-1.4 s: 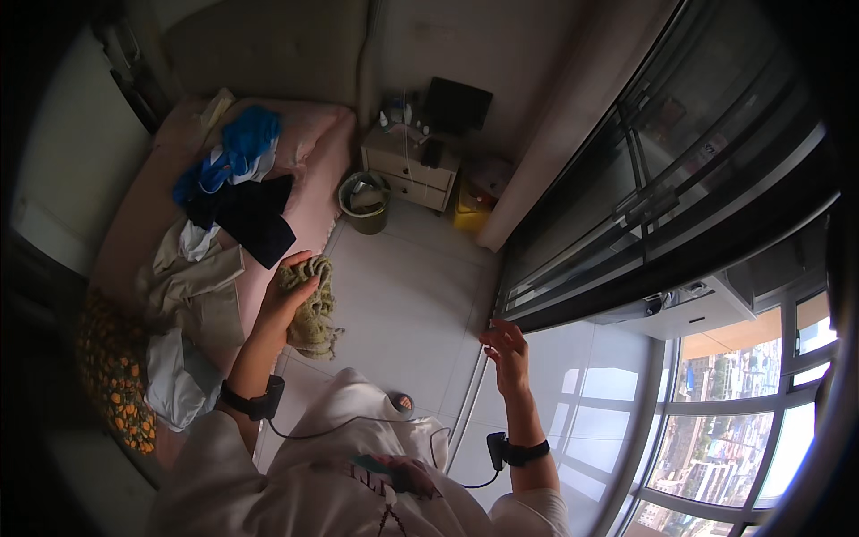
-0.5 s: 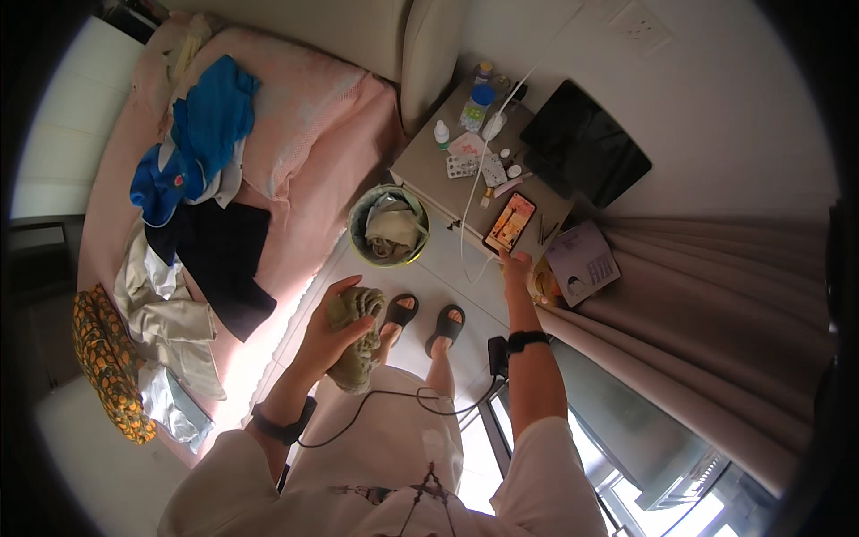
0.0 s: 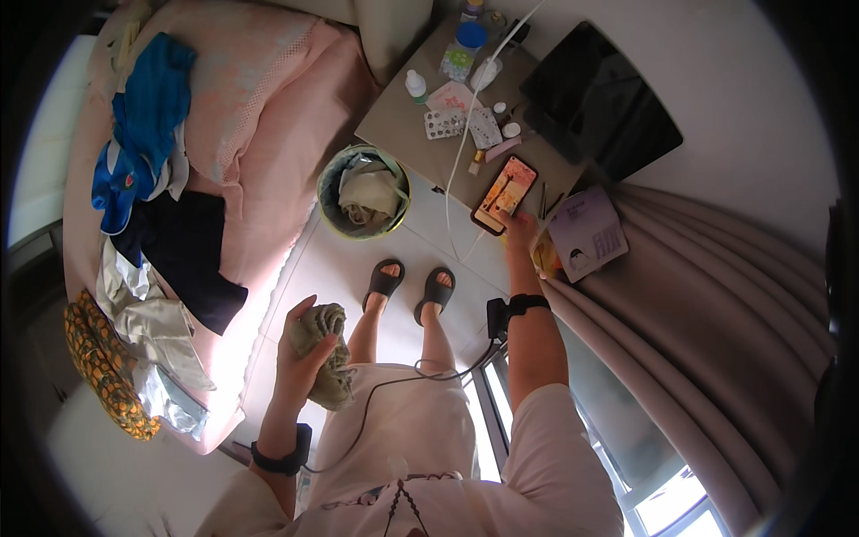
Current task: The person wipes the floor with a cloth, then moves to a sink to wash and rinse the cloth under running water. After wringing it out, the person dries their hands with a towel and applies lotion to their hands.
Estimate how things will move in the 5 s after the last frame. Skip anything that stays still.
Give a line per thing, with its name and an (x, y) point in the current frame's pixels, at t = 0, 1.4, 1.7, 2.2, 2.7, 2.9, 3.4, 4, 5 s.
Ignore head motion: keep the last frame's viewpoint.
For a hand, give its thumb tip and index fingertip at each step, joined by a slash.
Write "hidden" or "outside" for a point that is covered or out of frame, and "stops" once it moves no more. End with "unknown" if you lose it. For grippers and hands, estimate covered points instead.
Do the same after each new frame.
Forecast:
olive green cloth: (326, 352) (345, 346) (350, 344) (471, 308) (388, 309) (367, 322) (349, 336) (357, 337) (381, 341)
smartphone: (505, 195) (504, 195) (504, 192) (539, 267) (521, 244) (517, 234) (495, 206) (517, 194) (519, 195)
left hand: (333, 339)/(316, 301) (357, 329)/(342, 294) (362, 328)/(348, 292) (493, 338)/(493, 301) (408, 296)/(406, 273) (385, 301)/(382, 279) (363, 314)/(361, 296) (371, 317)/(368, 300) (399, 322)/(395, 295)
right hand: (496, 208)/(513, 211) (496, 199)/(518, 206) (477, 196)/(518, 209) (566, 290)/(528, 231) (562, 239)/(515, 210) (556, 224)/(511, 195) (536, 197)/(490, 170) (525, 205)/(528, 199) (527, 252)/(533, 244)

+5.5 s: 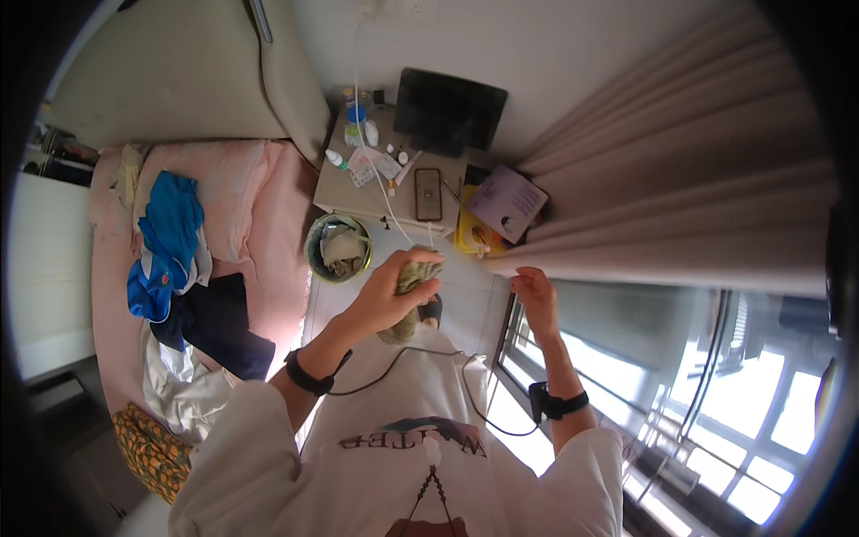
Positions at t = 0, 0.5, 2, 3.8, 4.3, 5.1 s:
olive green cloth: (409, 293) (489, 453) (681, 499) (709, 313) (721, 319) (726, 322)
left hand: (435, 285)/(436, 264) (504, 466)/(526, 457) (682, 497)/(686, 485) (737, 318)/(730, 310) (727, 310)/(715, 312) (733, 309)/(728, 312)
right hand: (515, 282)/(518, 273) (527, 478)/(538, 464) (689, 505)/(690, 501) (713, 312)/(715, 300) (724, 313)/(721, 303) (732, 301)/(727, 303)

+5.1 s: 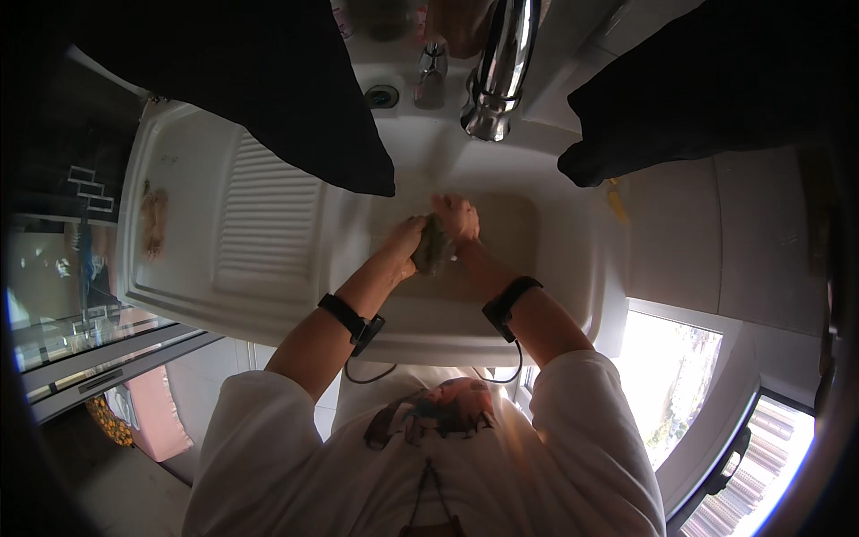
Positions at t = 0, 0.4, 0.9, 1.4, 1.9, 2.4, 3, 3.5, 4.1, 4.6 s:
olive green cloth: (431, 246) (436, 217) (423, 240) (423, 208) (450, 227) (393, 226) (412, 221) (449, 220) (398, 225) (439, 231)
left hand: (427, 213)/(437, 223) (385, 221)/(379, 223) (403, 212)/(402, 224) (411, 201)/(427, 212) (383, 223)/(379, 229) (387, 199)/(415, 205) (413, 207)/(423, 210) (393, 222)/(382, 230) (397, 201)/(412, 211) (398, 218)/(392, 226)
right hand: (433, 198)/(440, 206) (466, 234)/(473, 213) (426, 225)/(429, 216) (388, 225)/(396, 219) (491, 215)/(508, 198) (394, 231)/(394, 213) (401, 210)/(409, 207) (473, 221)/(488, 210) (388, 223)/(393, 208) (478, 203)/(495, 200)

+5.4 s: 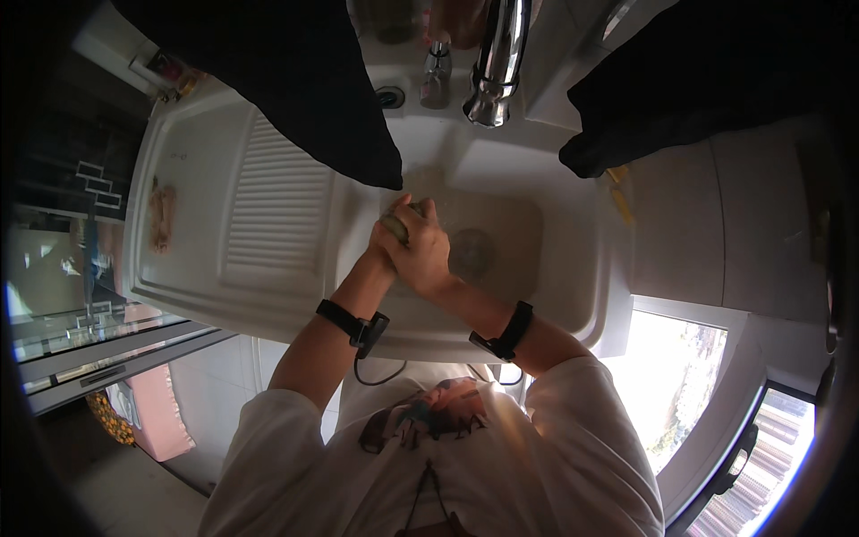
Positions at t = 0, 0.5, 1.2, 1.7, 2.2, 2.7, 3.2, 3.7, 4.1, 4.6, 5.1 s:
olive green cloth: (401, 223) (437, 239) (413, 250) (404, 229) (436, 231) (440, 252) (422, 246) (420, 242) (419, 217) (454, 234) (452, 234)
left hand: (400, 197)/(414, 211) (409, 222)/(404, 226) (387, 207)/(411, 218) (414, 204)/(440, 206) (415, 201)/(431, 214) (424, 225)/(433, 234) (389, 235)/(379, 238) (403, 206)/(418, 216) (410, 193)/(429, 190) (423, 201)/(416, 194) (455, 233)/(448, 195)
right hand: (388, 227)/(398, 210) (458, 216)/(466, 202) (407, 250)/(403, 225) (389, 230)/(410, 210) (417, 222)/(425, 226) (438, 206)/(447, 213) (451, 251)/(443, 230) (427, 251)/(419, 216) (397, 206)/(410, 205) (455, 231)/(464, 208) (488, 220)/(488, 212)

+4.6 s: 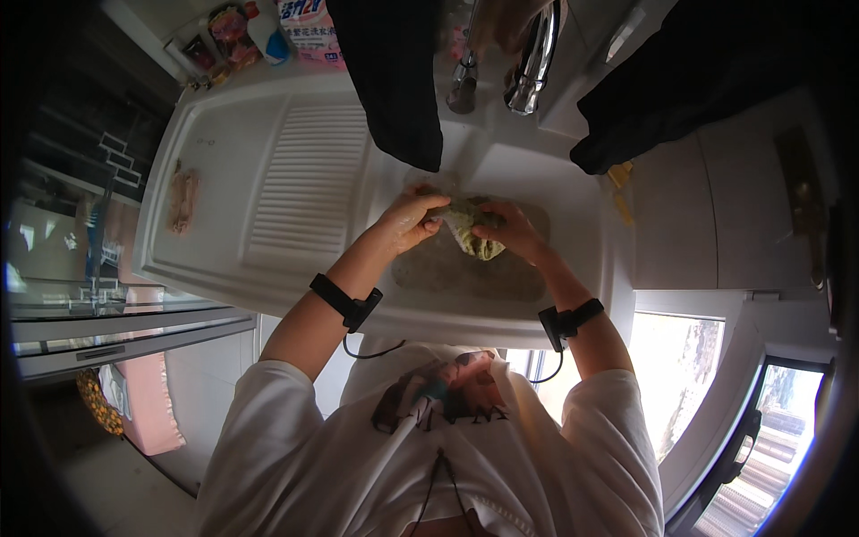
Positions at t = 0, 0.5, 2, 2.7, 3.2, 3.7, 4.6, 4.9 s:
olive green cloth: (471, 228) (470, 226) (464, 241) (419, 206) (464, 228) (441, 227) (481, 218) (489, 224)
left hand: (446, 194)/(439, 189) (474, 224)/(468, 190) (443, 225)/(425, 212) (432, 193)/(444, 202) (435, 212)/(428, 214) (425, 204)/(419, 219) (470, 217)/(445, 196) (449, 221)/(439, 206)
right hand: (473, 225)/(480, 206) (504, 215)/(504, 208) (488, 253)/(489, 230) (411, 208)/(427, 194) (497, 207)/(508, 209) (451, 226)/(454, 209) (514, 196)/(520, 206) (544, 194)/(554, 199)

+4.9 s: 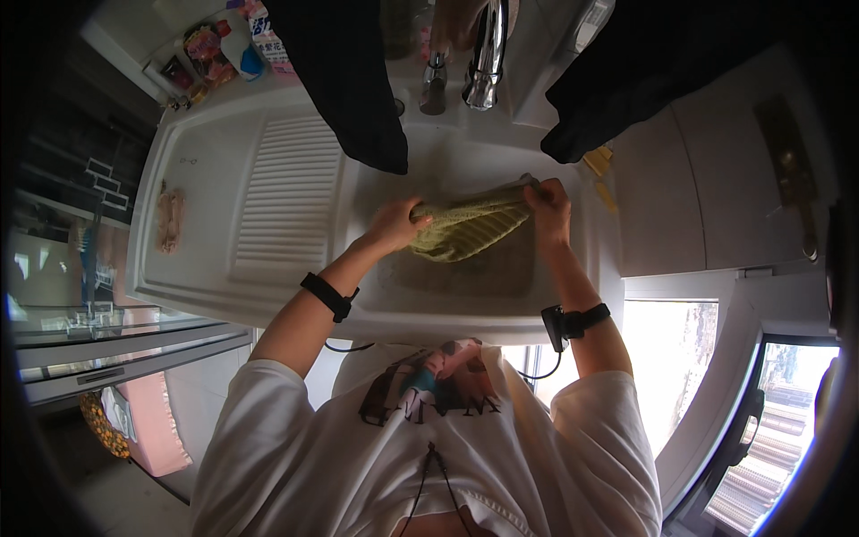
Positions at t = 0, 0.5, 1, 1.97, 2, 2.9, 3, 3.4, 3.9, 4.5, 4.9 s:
olive green cloth: (470, 223) (470, 207) (463, 222) (456, 266) (458, 264) (450, 254) (457, 252) (471, 233) (464, 233) (470, 232) (475, 249)
left hand: (430, 222)/(419, 209) (420, 204)/(405, 188) (410, 212)/(398, 206) (434, 239)/(421, 233) (437, 236)/(424, 231) (449, 207)/(461, 216) (448, 210)/(456, 219) (410, 205)/(406, 210) (439, 205)/(448, 216) (449, 201)/(449, 205) (435, 199)/(425, 203)
right hand: (523, 189)/(534, 193) (539, 198)/(554, 182) (548, 219)/(544, 201) (481, 266)/(472, 252) (482, 260)/(475, 246) (433, 212)/(438, 214) (439, 207)/(447, 211) (488, 241)/(489, 225) (471, 228)/(451, 205) (464, 202)/(475, 202) (492, 261)/(486, 243)

